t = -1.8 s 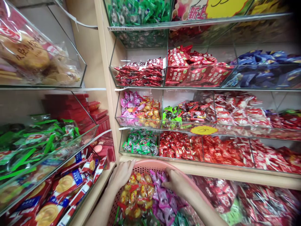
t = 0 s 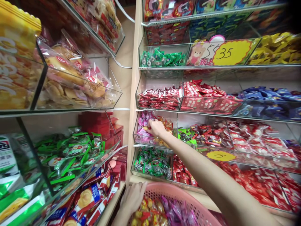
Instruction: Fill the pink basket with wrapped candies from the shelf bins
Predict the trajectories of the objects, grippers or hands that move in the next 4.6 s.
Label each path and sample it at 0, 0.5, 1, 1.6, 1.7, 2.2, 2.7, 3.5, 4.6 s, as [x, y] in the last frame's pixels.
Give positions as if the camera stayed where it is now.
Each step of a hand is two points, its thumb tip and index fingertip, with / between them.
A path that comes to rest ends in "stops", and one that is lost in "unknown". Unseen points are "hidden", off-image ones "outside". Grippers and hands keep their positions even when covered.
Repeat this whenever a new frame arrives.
pink plastic basket: [167, 210] [170, 210] [170, 211] outside outside [174, 224] [176, 219] [172, 213] [172, 211]
gold wrapped candy: [146, 128] [146, 126] [148, 121] [154, 202] [156, 210] hidden hidden hidden hidden
right hand: [147, 130]/[149, 126] [146, 127]/[150, 123] [150, 119]/[153, 118] [157, 198]/[157, 190] [157, 207]/[157, 198] [158, 194]/[161, 193] [158, 216]/[160, 210] [160, 203]/[160, 198] [152, 135]/[157, 131]

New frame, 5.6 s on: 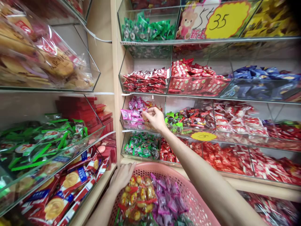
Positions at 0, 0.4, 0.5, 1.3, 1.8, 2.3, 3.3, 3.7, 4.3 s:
pink plastic basket: [160, 200] [156, 202] [158, 201] [156, 187] [154, 183] [155, 186] [161, 200] [160, 198] [158, 190]
gold and red wrapped candy: [146, 116] [147, 157] [150, 170] hidden hidden hidden hidden hidden hidden
purple wrapped candy: hidden hidden hidden hidden hidden [142, 105] [160, 168] [158, 177] hidden
right hand: [144, 112]/[147, 113] [146, 162]/[146, 154] [147, 172]/[148, 165] [146, 118]/[144, 115] [143, 113]/[140, 110] [144, 111]/[141, 107] [163, 175]/[158, 165] [163, 179]/[159, 175] [144, 141]/[142, 136]

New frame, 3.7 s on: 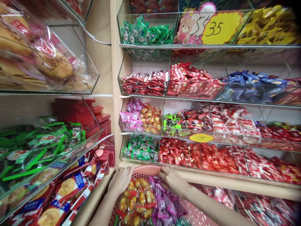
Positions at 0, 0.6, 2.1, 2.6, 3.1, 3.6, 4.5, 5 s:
pink plastic basket: [161, 202] [158, 194] [152, 190] [153, 190] [153, 191] [160, 197] [163, 212] [160, 210]
purple wrapped candy: hidden [125, 117] [127, 116] [128, 115] [128, 114] [135, 108] [182, 196] [177, 195]
right hand: [163, 182]/[159, 178] [144, 144]/[141, 138] [126, 118]/[125, 112] [126, 118]/[126, 114] [127, 116]/[126, 115] [133, 111]/[132, 107] [181, 199]/[184, 202] [180, 199]/[174, 187]

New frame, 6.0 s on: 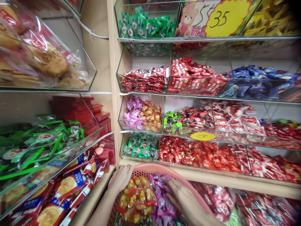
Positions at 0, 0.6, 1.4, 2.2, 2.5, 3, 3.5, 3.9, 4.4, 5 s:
pink plastic basket: [159, 201] [157, 196] [157, 187] [154, 185] [154, 185] [155, 184] [154, 184] [155, 185] [157, 186] [156, 195]
purple wrapped candy: hidden hidden hidden [129, 113] [129, 114] [130, 112] [131, 112] [133, 110] [140, 103] [159, 165]
right hand: [170, 194]/[164, 182] [166, 175]/[165, 179] [127, 114]/[136, 108] [124, 115]/[128, 112] [125, 116]/[128, 114] [127, 116]/[128, 114] [128, 114]/[129, 117] [131, 111]/[133, 116] [139, 108]/[139, 111] [161, 171]/[162, 177]

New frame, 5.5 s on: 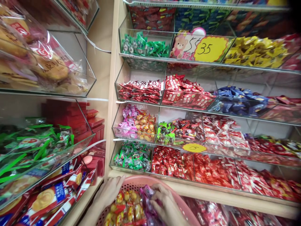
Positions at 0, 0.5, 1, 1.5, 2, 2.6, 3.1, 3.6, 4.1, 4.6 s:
pink plastic basket: [148, 206] [148, 205] [147, 203] [148, 202] [143, 190] [144, 188] [146, 190] [146, 191] [144, 185] [146, 189]
purple wrapped candy: [150, 193] [150, 196] [150, 200] [150, 200] hidden hidden hidden hidden hidden hidden
left hand: [124, 176]/[123, 187] [124, 176]/[122, 187] [123, 176]/[122, 187] [123, 176]/[122, 186] [123, 177]/[122, 185] [123, 181]/[126, 180] [125, 176]/[125, 185] stops
right hand: [153, 201]/[152, 205] [155, 203]/[149, 202] [141, 134]/[137, 133] [132, 122]/[134, 122] [127, 110]/[132, 109] [124, 112]/[128, 108] [119, 124]/[120, 121] [123, 122]/[121, 119] [124, 105]/[122, 109] [136, 112]/[132, 109]

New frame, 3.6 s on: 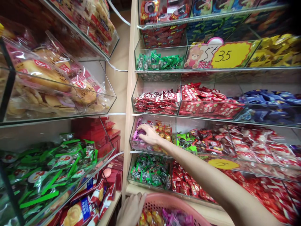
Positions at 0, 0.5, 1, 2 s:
pink plastic basket: [169, 213] [165, 205] [168, 210] [169, 211]
right hand: [140, 133]/[137, 131] [139, 117]/[137, 120] [152, 123]/[147, 120] [150, 126]/[149, 126]

